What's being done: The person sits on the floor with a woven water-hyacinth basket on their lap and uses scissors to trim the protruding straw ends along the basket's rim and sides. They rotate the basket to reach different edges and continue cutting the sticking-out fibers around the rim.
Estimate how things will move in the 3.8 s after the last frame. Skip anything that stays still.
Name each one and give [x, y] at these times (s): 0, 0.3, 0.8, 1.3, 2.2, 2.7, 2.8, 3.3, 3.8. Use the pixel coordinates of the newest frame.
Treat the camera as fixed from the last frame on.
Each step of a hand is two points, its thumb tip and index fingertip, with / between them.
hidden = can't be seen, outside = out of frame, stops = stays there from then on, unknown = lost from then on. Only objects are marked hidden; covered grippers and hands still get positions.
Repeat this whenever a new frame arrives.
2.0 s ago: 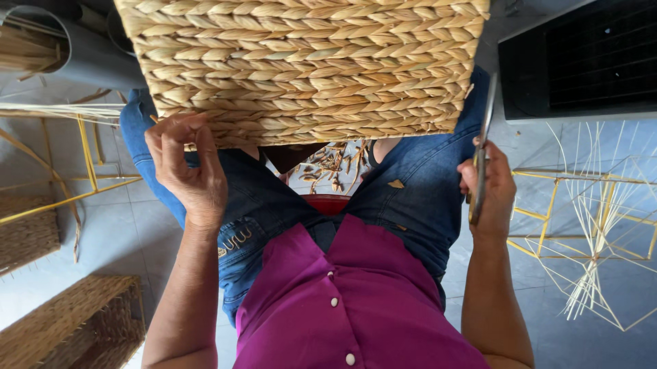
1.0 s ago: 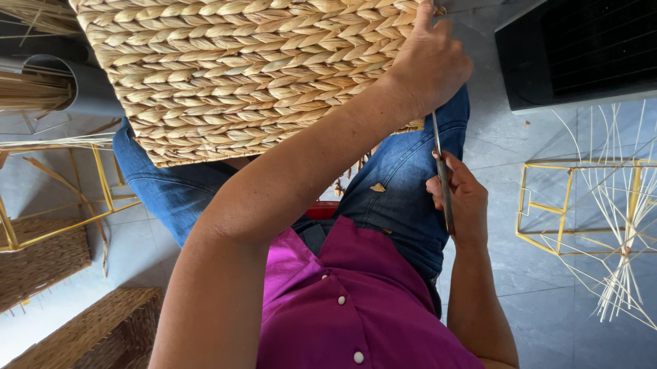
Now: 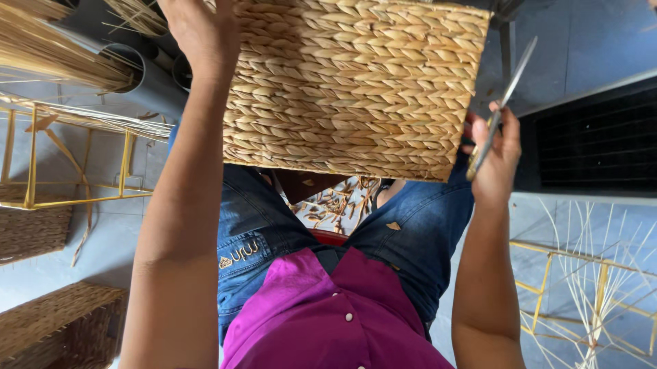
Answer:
woven water-hyacinth basket: [344, 87] [351, 93] [346, 90] [349, 150] [333, 137] stops
metal scissors: [496, 118] [503, 116] [493, 164] [505, 195] [500, 188] [489, 171] [489, 171] [499, 183] [475, 178]
right hand: [479, 125]/[493, 107] [488, 127]/[499, 109] [483, 163]/[488, 147] [482, 201]/[494, 176] [489, 209]/[509, 179] [508, 194]/[497, 159] [509, 197]/[498, 161] [495, 203]/[510, 170] [500, 201]/[486, 168]

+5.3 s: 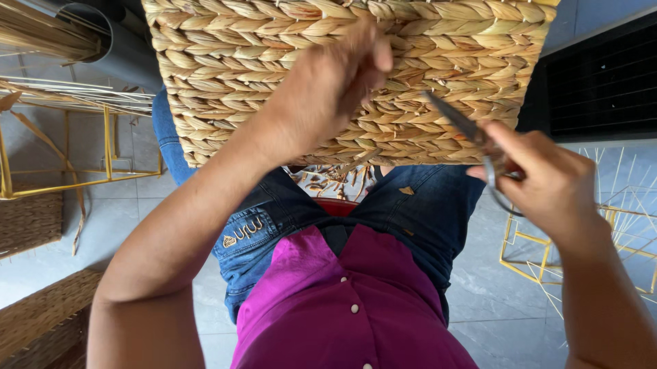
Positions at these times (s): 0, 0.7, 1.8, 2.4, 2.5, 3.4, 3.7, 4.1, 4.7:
woven water-hyacinth basket: [347, 77] [343, 83] [345, 95] [346, 93] [348, 91] [344, 84] [346, 83] [342, 83] [340, 78]
metal scissors: [480, 140] [467, 165] [446, 178] [447, 183] [437, 182] [434, 160] [415, 159] [381, 142] [412, 144]
left hand: [371, 83]/[376, 73] [414, 121]/[412, 113] [353, 130]/[357, 128] [376, 163]/[373, 153] [374, 165]/[372, 154] [302, 153]/[292, 136] [295, 131]/[287, 128] [301, 125]/[289, 125] [302, 151]/[295, 136]
right hand: [467, 173]/[484, 127] [472, 184]/[474, 147] [452, 201]/[453, 160] [448, 213]/[453, 170] [441, 211]/[444, 171] [438, 185]/[438, 143] [428, 185]/[418, 144] [411, 169]/[383, 129] [423, 169]/[416, 128]

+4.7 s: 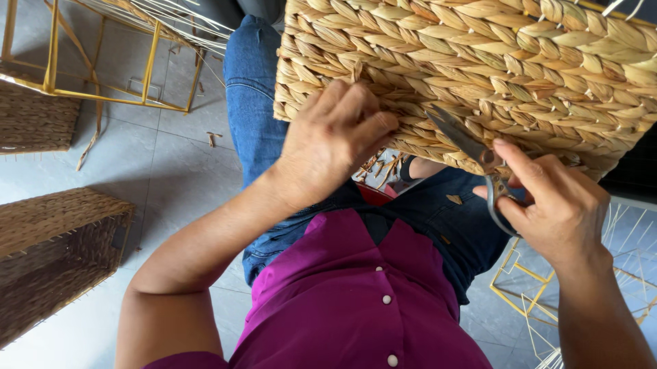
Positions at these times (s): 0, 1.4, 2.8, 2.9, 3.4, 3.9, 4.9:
woven water-hyacinth basket: [460, 74] [446, 120] [420, 112] [420, 112] [421, 110] [433, 106] [434, 100]
metal scissors: [489, 159] [471, 223] outside outside [648, 163] outside [610, 127]
left hand: [385, 136]/[389, 120] [306, 91]/[259, 31] [497, 238]/[556, 203] [496, 236]/[554, 201] [497, 233]/[555, 201] [501, 232]/[552, 205] [461, 182]/[496, 161]
right hand: [488, 187]/[504, 145] [468, 248]/[487, 206] outside outside [625, 215]/[649, 154] [642, 232]/outside [598, 200]/[631, 111]

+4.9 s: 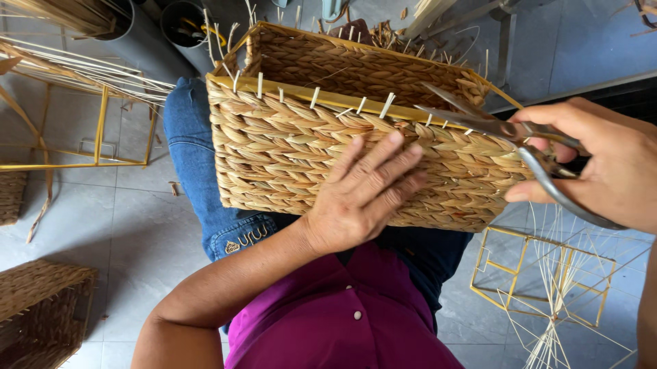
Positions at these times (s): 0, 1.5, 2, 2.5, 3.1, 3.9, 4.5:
woven water-hyacinth basket: [361, 129] [342, 134] [339, 130] [338, 130] [338, 129] [333, 136] [332, 139]
metal scissors: [508, 131] [410, 112] [400, 108] [398, 104] [411, 106] [340, 72] [341, 72]
left hand: [399, 195]/[422, 173] [341, 156]/[337, 107] [342, 159]/[340, 108] [341, 162]/[338, 107] [337, 163]/[332, 111] [285, 139]/[253, 86] [285, 141]/[254, 89]
right hand: [514, 192]/[519, 116] [415, 176]/[429, 105] [409, 164]/[414, 98] [408, 158]/[418, 99] [407, 145]/[420, 96] [350, 131]/[351, 65] [351, 123]/[352, 64]

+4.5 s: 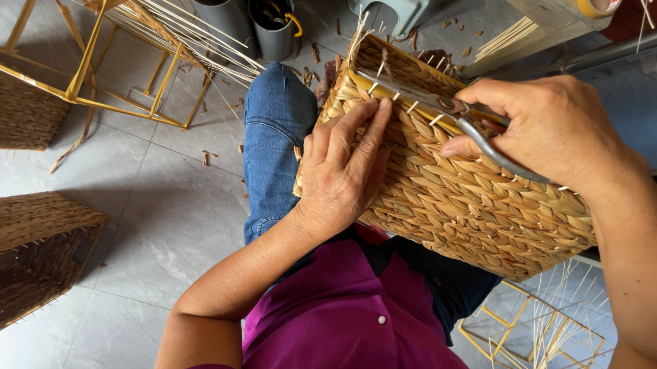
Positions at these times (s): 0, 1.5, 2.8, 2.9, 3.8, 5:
woven water-hyacinth basket: [436, 166] [466, 165] [455, 163] [451, 161] [438, 162] [445, 169]
metal scissors: [450, 106] [386, 176] [495, 253] [501, 257] [505, 248] [589, 286]
left hand: [380, 154]/[385, 104] [376, 104]/[357, 88] [492, 158]/[488, 113] [519, 175]/[512, 139] [508, 172]/[474, 168] [541, 168]/[545, 158]
right hand: [445, 154]/[461, 101] [418, 192]/[412, 157] [497, 238]/[509, 229] [516, 241]/[528, 233] [528, 246]/[537, 232] [553, 276]/[606, 269]

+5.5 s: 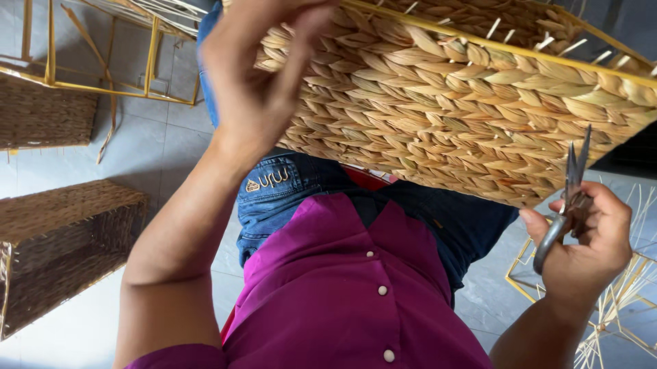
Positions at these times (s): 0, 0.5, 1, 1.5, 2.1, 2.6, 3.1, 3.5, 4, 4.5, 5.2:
woven water-hyacinth basket: [441, 90] [425, 81] [419, 85] [419, 86] [418, 85] [436, 76] [424, 74] [399, 77] [561, 129] [451, 105] [416, 125]
metal scissors: [570, 200] [450, 181] [442, 178] [408, 170] [485, 168] [601, 181] [605, 168] [588, 171] [626, 285] [618, 219] [500, 171]
left hand: [317, 30]/[312, 24] [334, 156]/[339, 141] [336, 155]/[335, 141] [334, 157]/[331, 145] [281, 132]/[274, 122] [343, 169]/[354, 144] [451, 75]/[462, 12] [599, 115]/[563, 94] outside [274, 4]/outside [363, 122]/[362, 95]
right hand: [519, 212]/[581, 194] [444, 203]/[469, 167] [440, 202]/[455, 165] [436, 200]/[415, 155] [471, 180]/[491, 151] [566, 176]/[615, 158] [577, 172]/[601, 150] [576, 182]/[574, 160] [645, 230]/outside [576, 225]/[603, 195] [474, 234]/[520, 147]

